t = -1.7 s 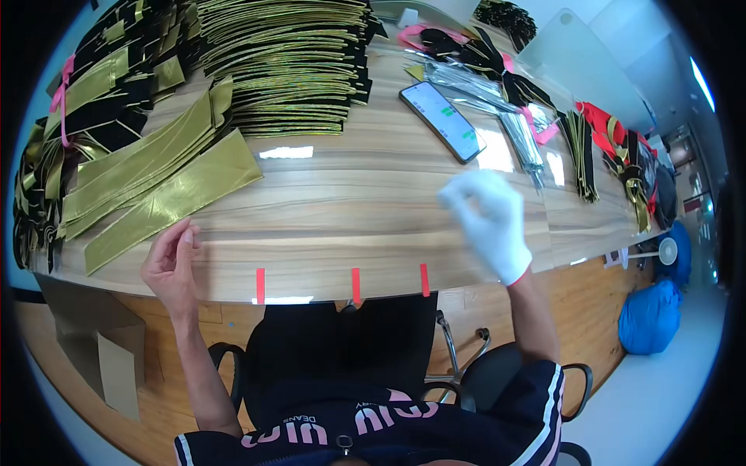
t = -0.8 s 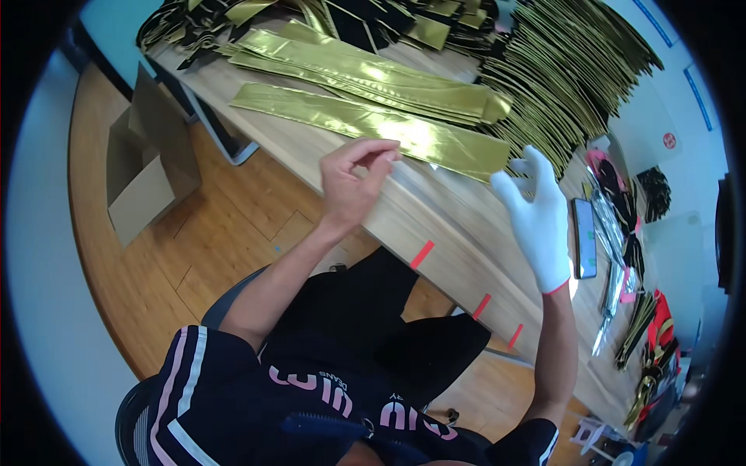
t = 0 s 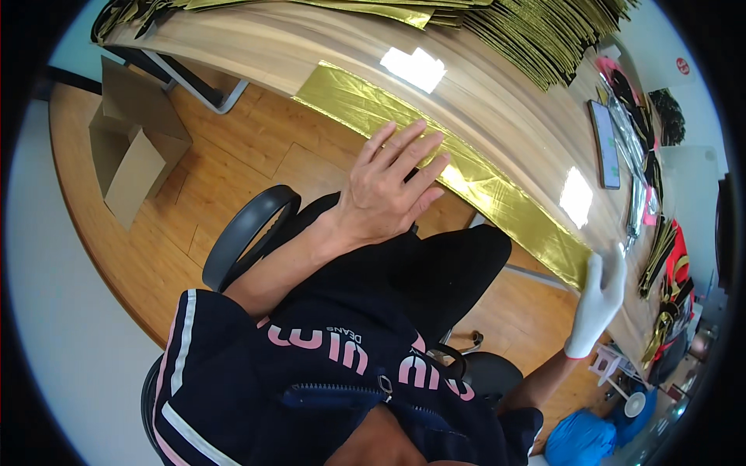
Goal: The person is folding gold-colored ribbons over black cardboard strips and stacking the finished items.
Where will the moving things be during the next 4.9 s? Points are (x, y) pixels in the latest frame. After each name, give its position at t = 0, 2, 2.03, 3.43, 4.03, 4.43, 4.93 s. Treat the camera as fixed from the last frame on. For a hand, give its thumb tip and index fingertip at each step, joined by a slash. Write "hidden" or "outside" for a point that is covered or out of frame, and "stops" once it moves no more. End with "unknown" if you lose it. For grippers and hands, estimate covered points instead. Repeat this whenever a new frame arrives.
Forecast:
gold ribbon with black backing: (457, 167) (470, 175) (470, 175) (484, 188) (491, 191) (497, 195) (500, 196)
left hand: (435, 191)/(443, 158) (401, 115)/(411, 82) (404, 113)/(413, 76) (412, 126)/(424, 73) (425, 135)/(423, 81) (427, 137)/(429, 86) (444, 149)/(446, 95)
right hand: (599, 258)/(612, 244) (452, 202)/(449, 163) (451, 202)/(449, 164) (424, 199)/(431, 150) (418, 201)/(429, 152) (427, 198)/(432, 155) (425, 200)/(431, 157)

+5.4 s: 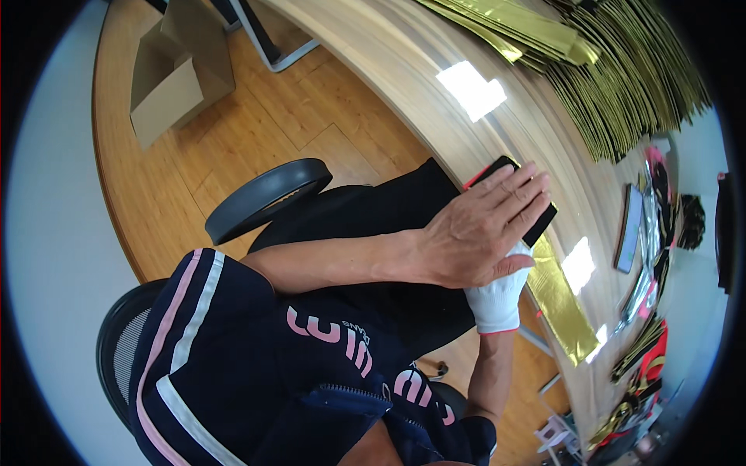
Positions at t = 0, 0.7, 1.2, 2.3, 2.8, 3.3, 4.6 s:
gold ribbon with black backing: (539, 250) (540, 253) (536, 249) (533, 251) (552, 286) (556, 283) (530, 274)
left hand: (530, 268)/(546, 192) (529, 279)/(544, 207) (524, 277)/(537, 211) (508, 259)/(532, 208) (494, 262)/(518, 232) (497, 264)/(522, 229) (502, 237)/(523, 185)
right hand: (466, 246)/(481, 216) (461, 260)/(479, 237) (453, 260)/(481, 234) (522, 289)/(544, 262) (456, 227)/(489, 181) (461, 222)/(496, 173) (547, 393)/(557, 375)

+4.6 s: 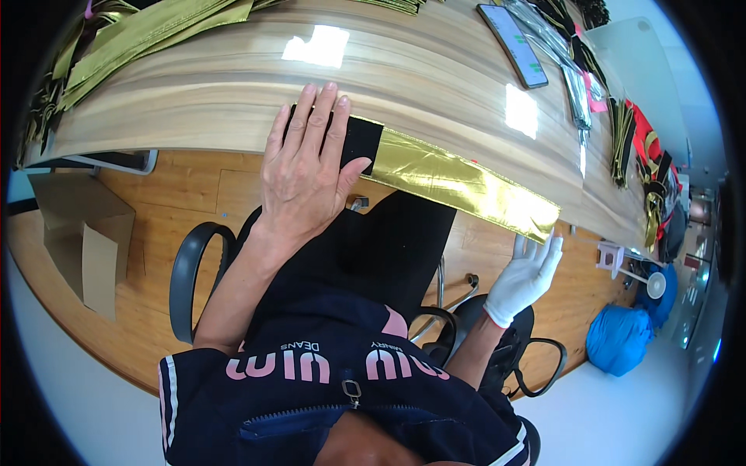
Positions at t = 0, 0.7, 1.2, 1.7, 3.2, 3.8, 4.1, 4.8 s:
gold ribbon with black backing: (425, 167) (444, 156) (440, 161) (439, 157) (398, 154) (376, 149) (389, 147) (391, 147)
left hand: (366, 158)/(346, 97) (363, 171)/(375, 120) (362, 174)/(378, 122) (384, 185)/(379, 129) (368, 182)/(372, 127) (357, 178)/(357, 125) (355, 172)/(367, 128) (349, 171)/(364, 142)
right hand: (556, 252)/(555, 227) (568, 182)/(564, 167) (552, 193)/(550, 185) (545, 194)/(561, 167) (455, 164)/(464, 122) (384, 173)/(386, 132) (374, 175)/(385, 134) (378, 197)/(395, 152)

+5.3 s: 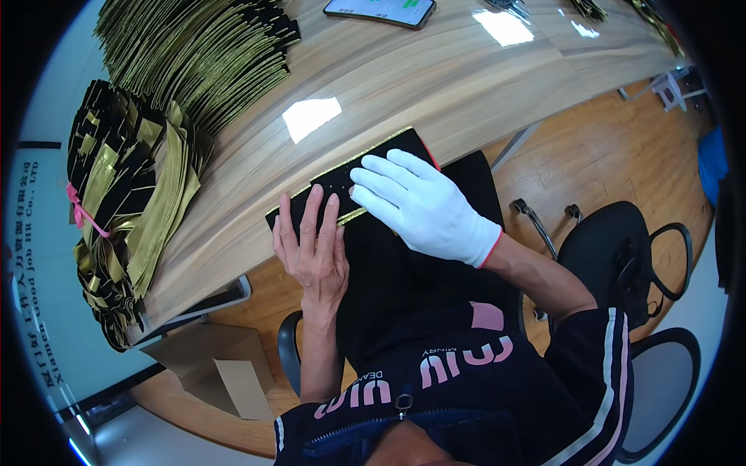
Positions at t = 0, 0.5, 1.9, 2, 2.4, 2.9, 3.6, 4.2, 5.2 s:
gold ribbon with black backing: (350, 186) (349, 189) (360, 183) (356, 184) (327, 87) hidden hidden hidden hidden
left hand: (339, 223)/(334, 195) (338, 223)/(334, 197) (343, 218)/(345, 193) (341, 219)/(342, 194) (259, 248)/(226, 236) (294, 200)/(286, 189) (296, 199)/(287, 187) (301, 199)/(291, 185) (270, 206)/(246, 186)
right hand: (381, 211)/(360, 190) (370, 215)/(367, 156) (451, 174)/(416, 145) (448, 173)/(412, 145) (393, 4)/outside unknown

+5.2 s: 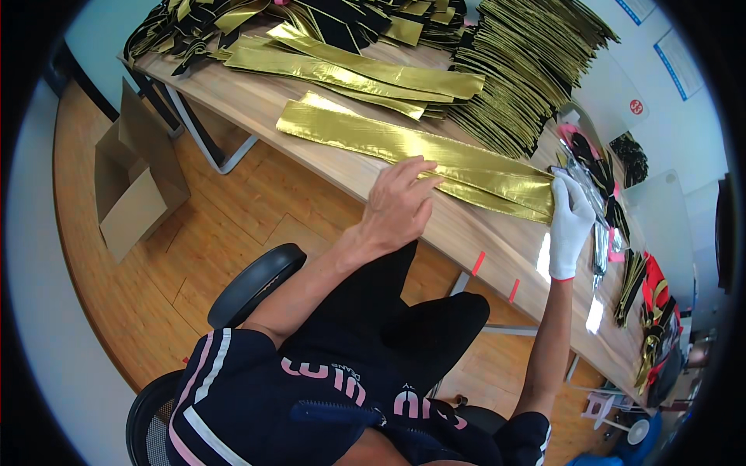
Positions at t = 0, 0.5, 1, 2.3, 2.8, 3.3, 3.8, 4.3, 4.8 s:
gold ribbon with black backing: (431, 154) (433, 159) (417, 84) (463, 262) (464, 275) (466, 274) (467, 274) (464, 267) (466, 254)
gold ribbon with black backing: (449, 183) (398, 152) (389, 135) stops
smartphone: (562, 178) (562, 178) hidden (556, 203) (558, 208) (557, 209) (559, 206) stops
left hand: (425, 198)/(438, 173) (376, 165)/(397, 118) (346, 91)/(361, 75) (420, 248)/(443, 235) (423, 250)/(438, 245) (425, 251)/(437, 248) (426, 249)/(436, 248) (422, 246)/(439, 238) (429, 236)/(448, 229)
right hand: (559, 182)/(557, 174) (563, 206)/(566, 191) (566, 158)/(564, 147) (554, 232)/(580, 210) (557, 247)/(583, 213) (558, 252)/(581, 220) (556, 249)/(580, 221) (557, 238)/(580, 216) (585, 276)/(597, 256)

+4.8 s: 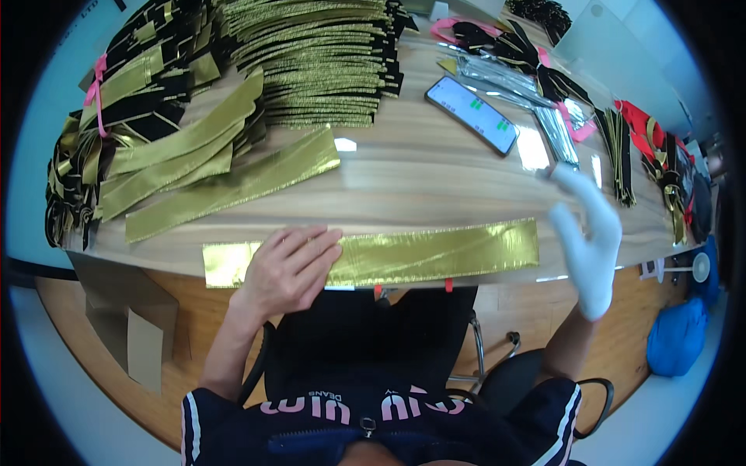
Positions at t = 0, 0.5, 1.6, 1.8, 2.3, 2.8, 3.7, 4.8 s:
gold ribbon with black backing: (373, 259) (365, 252) (334, 250) (349, 256) (363, 268) (377, 275) (391, 272) (390, 271)
left hand: (321, 266)/(333, 248) (292, 256)/(302, 243) (243, 234)/(229, 211) (248, 247)/(249, 230) (260, 251)/(250, 215) (272, 262)/(257, 216) (343, 274)/(324, 230) (354, 278)/(336, 235)
right hand: (541, 209)/(547, 171) (391, 283)/(385, 245) (372, 281)/(354, 252) (378, 282)/(360, 249) (350, 279)/(325, 253) (352, 277)/(323, 254) (390, 277)/(371, 245) (403, 273)/(386, 252)

